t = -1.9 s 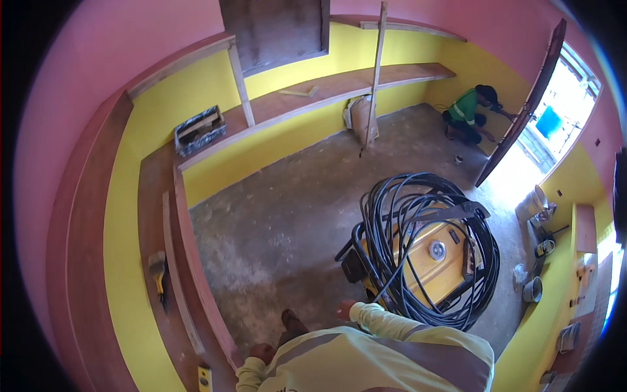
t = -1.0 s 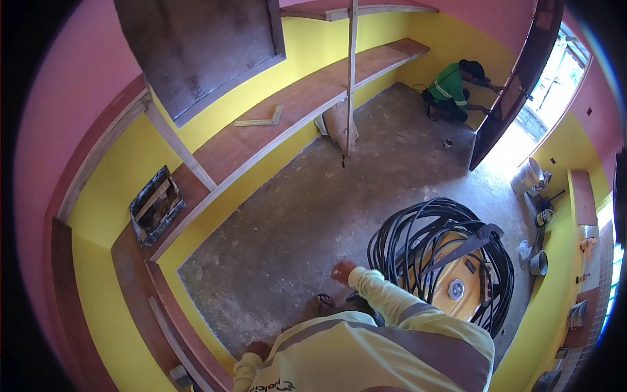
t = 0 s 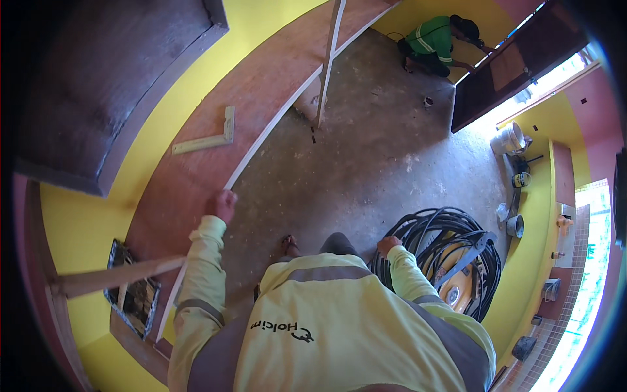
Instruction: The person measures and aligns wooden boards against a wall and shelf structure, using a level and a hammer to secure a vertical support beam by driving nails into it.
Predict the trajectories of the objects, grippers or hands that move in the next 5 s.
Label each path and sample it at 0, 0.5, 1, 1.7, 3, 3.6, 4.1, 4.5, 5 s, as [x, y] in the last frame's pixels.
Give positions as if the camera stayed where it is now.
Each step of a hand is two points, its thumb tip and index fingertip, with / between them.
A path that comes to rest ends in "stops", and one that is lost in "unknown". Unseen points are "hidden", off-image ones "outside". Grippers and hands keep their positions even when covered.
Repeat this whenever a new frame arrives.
left hand: [236, 198]/[231, 199] [212, 149]/[209, 145] [213, 146]/[209, 142] [255, 150]/[236, 150] [334, 283]/[335, 287] unknown
right hand: [384, 254]/[384, 251] [395, 206]/[392, 204] [364, 113]/[362, 113] [354, 121]/[352, 122] [269, 213]/[267, 211] [222, 274]/[225, 271] [245, 331]/[243, 326] [252, 359]/[252, 356] outside

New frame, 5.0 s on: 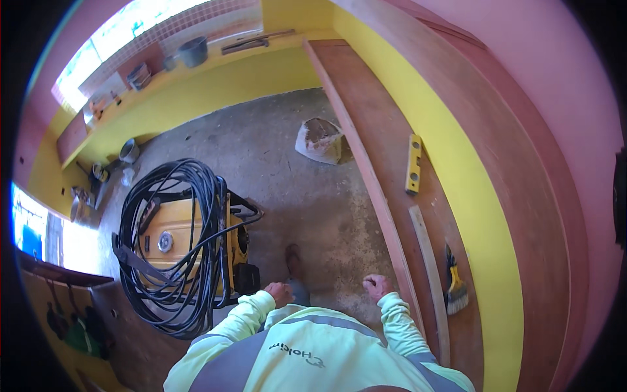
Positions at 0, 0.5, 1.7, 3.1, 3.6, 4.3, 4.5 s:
claw hammer with wooden handle: [243, 48] [243, 48] [243, 48] [245, 48] [232, 73] [272, 132] [294, 150]
short wooden plank: [258, 38] [258, 38] [258, 38] [253, 34] [209, 39] [172, 107] [158, 137]
left hand: [294, 297]/[291, 293] [258, 201]/[257, 198] [228, 126]/[228, 129] [247, 54]/[244, 52] [241, 75]/[241, 86] [274, 125]/[279, 135] [292, 140]/[298, 150]
right hand: [365, 284]/[366, 281] [314, 196]/[315, 196] [274, 86]/[275, 87] [262, 26]/[260, 23] [220, 34]/[217, 33] [191, 82]/[190, 90] [174, 104]/[176, 123]

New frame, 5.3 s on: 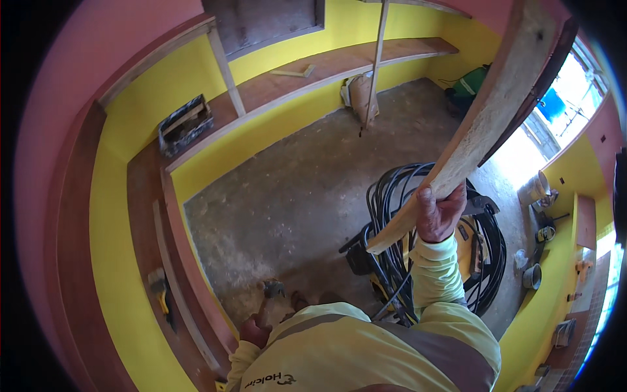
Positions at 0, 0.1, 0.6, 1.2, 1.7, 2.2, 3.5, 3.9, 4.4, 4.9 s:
claw hammer with wooden handle: [265, 306] [259, 282] [273, 173] [287, 100] [285, 86] [279, 94] stops
short wooden plank: [462, 157] [448, 129] [395, 43] [352, 25] stops
left hand: [272, 326]/[262, 319] [263, 305]/[254, 298] [274, 197]/[264, 198] [282, 121]/[287, 108] [285, 102]/[278, 102] [285, 106]/[279, 109] [172, 163]/[170, 163] [170, 163]/[169, 163] [170, 163]/[169, 164] [179, 142]/[177, 145]
right hand: [424, 189]/[438, 166] [405, 153]/[427, 139] [371, 57]/[379, 55] [345, 23]/[351, 22] [350, 26]/[355, 23] [354, 34]/[366, 27] [326, 49]/[327, 41] [340, 62]/[337, 54] [343, 68]/[341, 61] [318, 77]/[315, 73]

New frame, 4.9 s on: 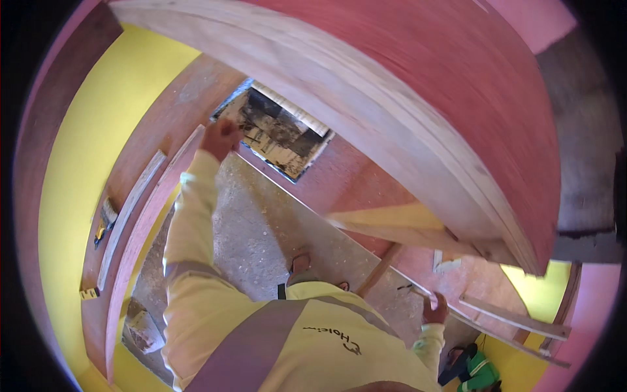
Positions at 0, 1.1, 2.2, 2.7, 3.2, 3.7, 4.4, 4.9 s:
claw hammer with wooden handle: [385, 263] [388, 233] [496, 304] [528, 288] [533, 287] [525, 288] [523, 283] [514, 310]
short wooden plank: [514, 318] [514, 318] [529, 304] [538, 289] [542, 300] [527, 301] stops
left hand: [240, 137]/[236, 135] [372, 251]/[369, 232] [482, 316]/[483, 305] [517, 305]/[518, 292] [522, 299]/[525, 285] [515, 292]/[524, 279] [513, 290]/[520, 276] [501, 325]/[507, 315]
right hand: [428, 299]/[435, 292] [519, 342]/[523, 340] [572, 324]/[574, 321] [579, 302]/[582, 295] [577, 324]/[581, 316] [558, 340]/[563, 334] [549, 338]/[553, 335] [547, 340]/[552, 336]

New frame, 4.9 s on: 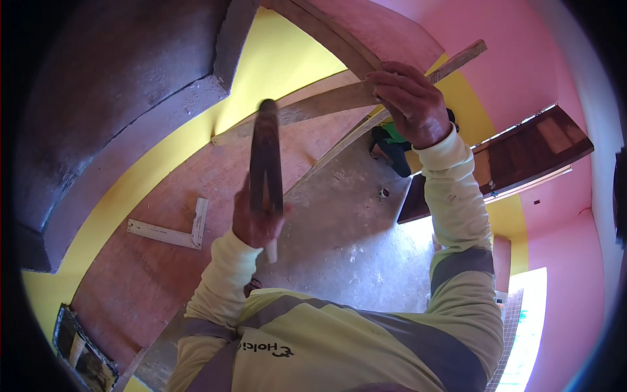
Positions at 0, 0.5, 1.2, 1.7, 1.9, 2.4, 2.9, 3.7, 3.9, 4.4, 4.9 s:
claw hammer with wooden handle: [265, 176] [317, 166] [308, 152] [312, 142] [292, 155] [317, 138] [289, 173] [289, 148] [330, 140] [206, 256] [196, 281]
short wooden plank: [304, 110] [299, 110] [302, 104] [288, 110] [348, 87] [286, 109] [350, 89] [345, 87] [299, 106] [298, 100] [311, 97]
left hand: [288, 201]/[276, 183] [342, 178]/[333, 141] [327, 167]/[315, 152] [330, 158]/[318, 141] [323, 171]/[314, 153] [332, 160]/[320, 145] [328, 182]/[320, 161] [331, 157]/[323, 143] [331, 153]/[331, 135] [206, 266]/[197, 265] [214, 298]/[203, 298]
right hand: [386, 98]/[382, 87] [384, 99]/[378, 87] [386, 100]/[386, 60] [387, 96]/[384, 57] [386, 97]/[384, 57] [388, 101]/[385, 60] [388, 102]/[385, 59] [384, 96]/[381, 57] [384, 92]/[382, 57] [382, 94]/[391, 57] [345, 153]/[353, 143]

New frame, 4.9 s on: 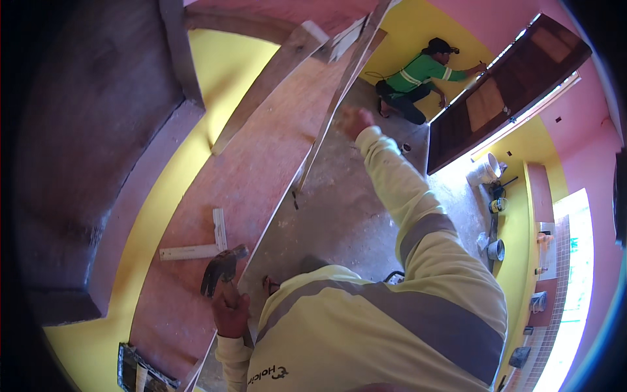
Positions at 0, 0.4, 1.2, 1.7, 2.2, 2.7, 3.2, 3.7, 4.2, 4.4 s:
claw hammer with wooden handle: [227, 286] [277, 267] [324, 208] [322, 174] [322, 170] [325, 178] [336, 176] [334, 178] [324, 162] [362, 161]
long wooden post: [341, 93] [341, 93] [347, 80] [345, 80] [356, 83] [345, 85] [344, 84] [336, 86] [327, 67] [322, 65]
left hand: [247, 298]/[238, 301] [293, 280]/[281, 285] [336, 212]/[328, 219] [335, 173]/[329, 177] [331, 169]/[323, 173] [351, 182]/[347, 192] [369, 188]/[364, 195] [369, 191]/[365, 198] [355, 175]/[346, 178] [379, 148]/[370, 152]
right hand: [338, 124]/[343, 110] [360, 142]/[358, 130] [334, 93]/[329, 84] [334, 98]/[329, 90] [340, 90]/[333, 81] [331, 95]/[321, 87] [329, 94]/[326, 91] [324, 98]/[319, 95] [325, 99]/[318, 92] [321, 94]/[316, 87]

